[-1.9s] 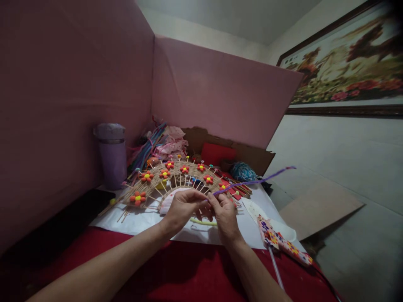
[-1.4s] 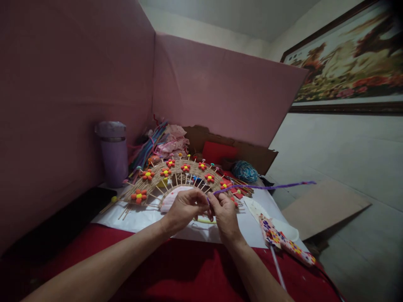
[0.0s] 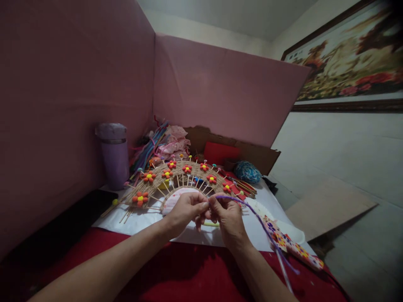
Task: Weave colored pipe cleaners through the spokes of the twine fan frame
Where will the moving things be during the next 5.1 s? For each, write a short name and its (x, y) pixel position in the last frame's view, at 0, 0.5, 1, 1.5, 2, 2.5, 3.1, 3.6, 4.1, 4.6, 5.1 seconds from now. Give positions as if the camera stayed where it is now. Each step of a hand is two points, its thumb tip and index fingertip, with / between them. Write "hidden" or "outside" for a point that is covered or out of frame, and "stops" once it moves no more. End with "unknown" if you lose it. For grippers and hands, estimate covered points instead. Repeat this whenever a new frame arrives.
purple pipe cleaner: (259, 220) (265, 222) (269, 229) (274, 229) (263, 239) (247, 244) (247, 243) (279, 239) (251, 242) (255, 242) (245, 249)
left hand: (214, 202)/(210, 210) (213, 201)/(208, 210) (206, 207)/(206, 214) (208, 197)/(208, 201) (208, 195)/(208, 199) (202, 202)/(204, 209) (199, 202)/(201, 208) (206, 197)/(209, 200) (197, 204)/(201, 208) (205, 198)/(207, 201) (197, 204)/(201, 208)
right hand: (210, 196)/(210, 202) (212, 194)/(210, 201) (208, 198)/(207, 205) (209, 196)/(209, 205) (208, 198)/(208, 207) (207, 198)/(208, 209) (206, 199)/(209, 210) (209, 197)/(209, 203) (206, 200)/(208, 208) (208, 196)/(208, 202) (203, 201)/(204, 208)

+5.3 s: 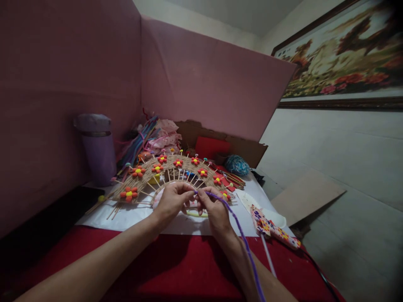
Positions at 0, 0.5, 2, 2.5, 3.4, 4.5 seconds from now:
purple pipe cleaner: (241, 231) (246, 235) (248, 227) (248, 225) (240, 199) (233, 229)
left hand: (198, 192)/(196, 195) (187, 199)/(190, 201) (189, 197)/(191, 202) (197, 192)/(197, 196) (198, 188)/(194, 194) (198, 193)/(194, 199)

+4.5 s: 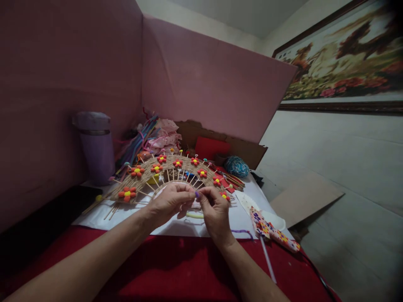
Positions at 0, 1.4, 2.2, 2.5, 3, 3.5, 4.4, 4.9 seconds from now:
purple pipe cleaner: (233, 231) (231, 227) (235, 227) (234, 227) (231, 222) (229, 218) (233, 228) (233, 229)
left hand: (198, 194)/(193, 200) (199, 192)/(198, 194) (195, 195)/(193, 201) (193, 195)/(193, 201) (191, 196)/(190, 201) (194, 193)/(193, 198) (193, 192)/(193, 197) (196, 193)/(197, 196)
right hand: (199, 194)/(196, 197) (197, 197)/(198, 205) (195, 197)/(196, 204) stops

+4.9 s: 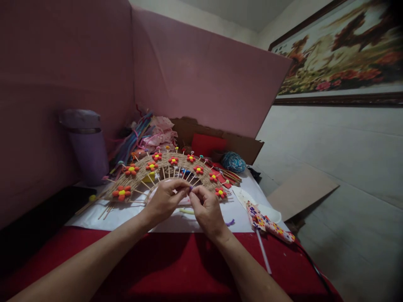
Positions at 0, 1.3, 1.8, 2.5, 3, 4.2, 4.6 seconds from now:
purple pipe cleaner: (228, 224) (188, 199) (188, 190) stops
left hand: (190, 189)/(192, 192) (189, 198)/(186, 204) (187, 190)/(185, 198) (191, 191)/(190, 196) (188, 190)/(191, 190) (192, 193)/(190, 192) (192, 190)/(188, 191)

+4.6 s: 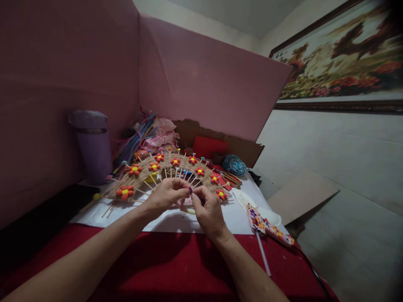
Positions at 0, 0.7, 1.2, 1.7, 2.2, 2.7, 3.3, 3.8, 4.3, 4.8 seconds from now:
left hand: (194, 191)/(190, 192) (188, 197)/(190, 202) (196, 198)/(192, 199) (196, 194)/(194, 192) (196, 194)/(190, 187) (194, 190)/(185, 183) (188, 191)/(195, 192) (189, 194)/(194, 193) (193, 191)/(191, 191) (193, 190)/(193, 187)

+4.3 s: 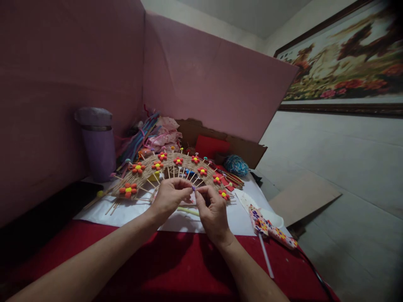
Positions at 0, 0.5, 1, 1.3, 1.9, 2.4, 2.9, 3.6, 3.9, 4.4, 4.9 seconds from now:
purple pipe cleaner: (194, 190) (196, 188) (196, 189) (194, 189) (193, 188) (203, 182) (203, 183) (194, 167) (204, 171) (206, 172) (201, 172)
metal scissors with bronze handles: (232, 180) (232, 180) (232, 180) (232, 180) (232, 180) (232, 180) (227, 173) (248, 191) (219, 199) (205, 191) (207, 193)
left hand: (196, 190)/(195, 190) (197, 189)/(197, 187) (198, 189)/(196, 193) (198, 189)/(195, 193) (197, 188)/(193, 195) (189, 175)/(185, 180) (188, 173)/(184, 179) (179, 174)/(179, 175) (185, 175)/(183, 178) (188, 179)/(186, 182) (193, 183)/(191, 185)
right hand: (197, 194)/(195, 195) (196, 190)/(198, 194) (197, 190)/(197, 194) (196, 192)/(195, 195) (196, 192)/(194, 194) (238, 175)/(237, 182) (230, 178)/(231, 173) (254, 204)/(250, 185) (223, 220)/(223, 198) (203, 206)/(208, 186) (201, 212)/(206, 188)

